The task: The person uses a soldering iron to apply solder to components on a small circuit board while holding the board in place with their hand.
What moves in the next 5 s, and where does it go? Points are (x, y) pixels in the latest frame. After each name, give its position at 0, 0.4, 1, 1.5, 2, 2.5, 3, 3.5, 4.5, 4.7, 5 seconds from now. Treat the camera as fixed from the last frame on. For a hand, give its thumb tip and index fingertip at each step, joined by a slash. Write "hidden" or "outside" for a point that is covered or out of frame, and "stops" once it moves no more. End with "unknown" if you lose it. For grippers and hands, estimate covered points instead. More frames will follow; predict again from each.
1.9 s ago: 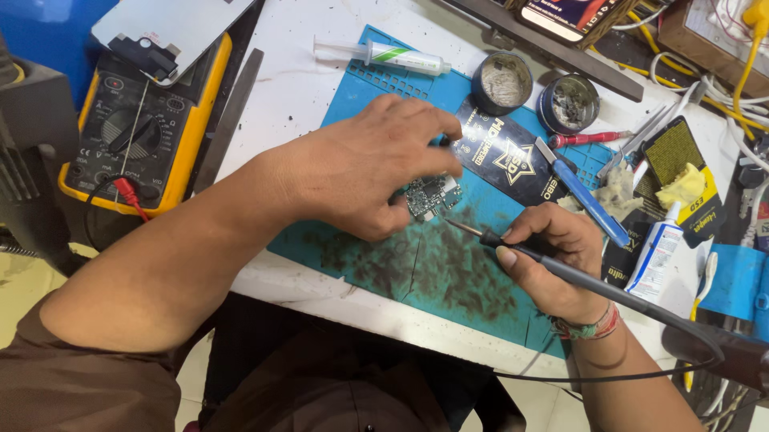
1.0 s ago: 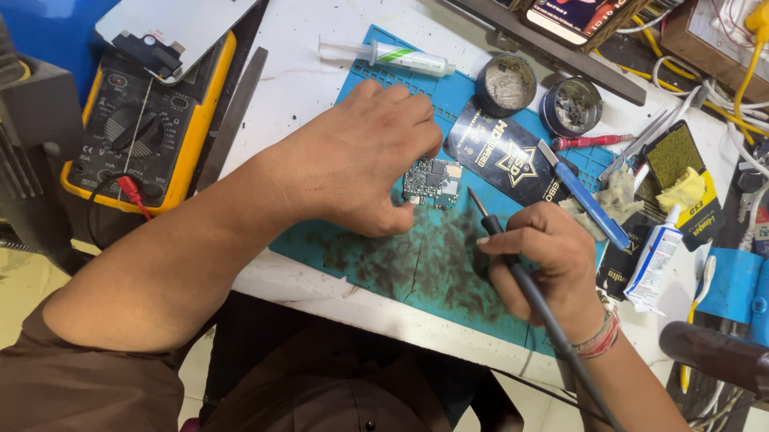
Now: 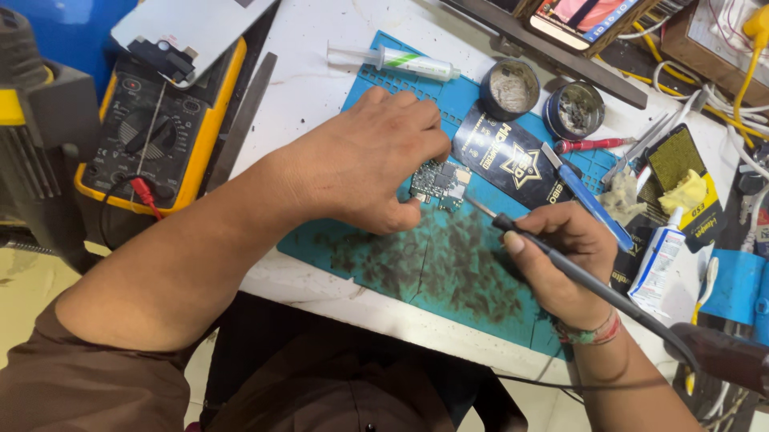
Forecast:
soldering iron: (573, 271) (562, 272) (556, 270) stops
right hand: (517, 238)/(525, 227) (500, 250)/(507, 236) (490, 250)/(496, 236) stops

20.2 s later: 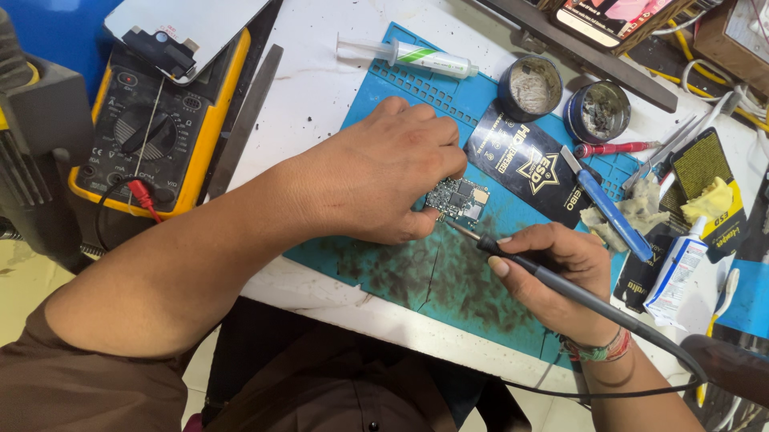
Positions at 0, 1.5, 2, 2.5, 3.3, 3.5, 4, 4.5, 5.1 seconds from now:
soldering iron: (565, 287) (567, 288) (590, 288) (624, 283) (655, 256) (618, 272) (595, 283) (590, 283) (588, 281)
left hand: (429, 218)/(439, 177) (429, 217)/(439, 176) (431, 220)/(440, 175) (426, 231)/(436, 179) (431, 231)/(454, 163) (431, 229)/(453, 160) (436, 229)/(447, 186) stops
right hand: (497, 262)/(507, 249) (501, 264)/(510, 251) (528, 255)/(537, 244) (567, 242)/(577, 242) (641, 236)/(619, 236) (562, 241)/(563, 232) (528, 258)/(540, 246) stops

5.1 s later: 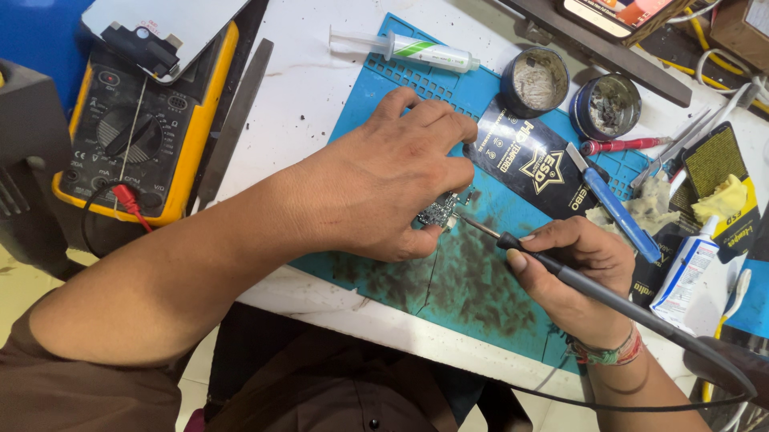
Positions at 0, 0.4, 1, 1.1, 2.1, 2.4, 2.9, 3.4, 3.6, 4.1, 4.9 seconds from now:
left hand: (430, 231)/(442, 184) (430, 231)/(442, 185) (429, 232)/(441, 186) (430, 231)/(441, 186) (430, 234)/(441, 188) (431, 234)/(440, 189) (432, 233)/(441, 189) (433, 235)/(442, 188) (432, 234)/(442, 187) (431, 234)/(440, 190) (422, 230)/(443, 160)

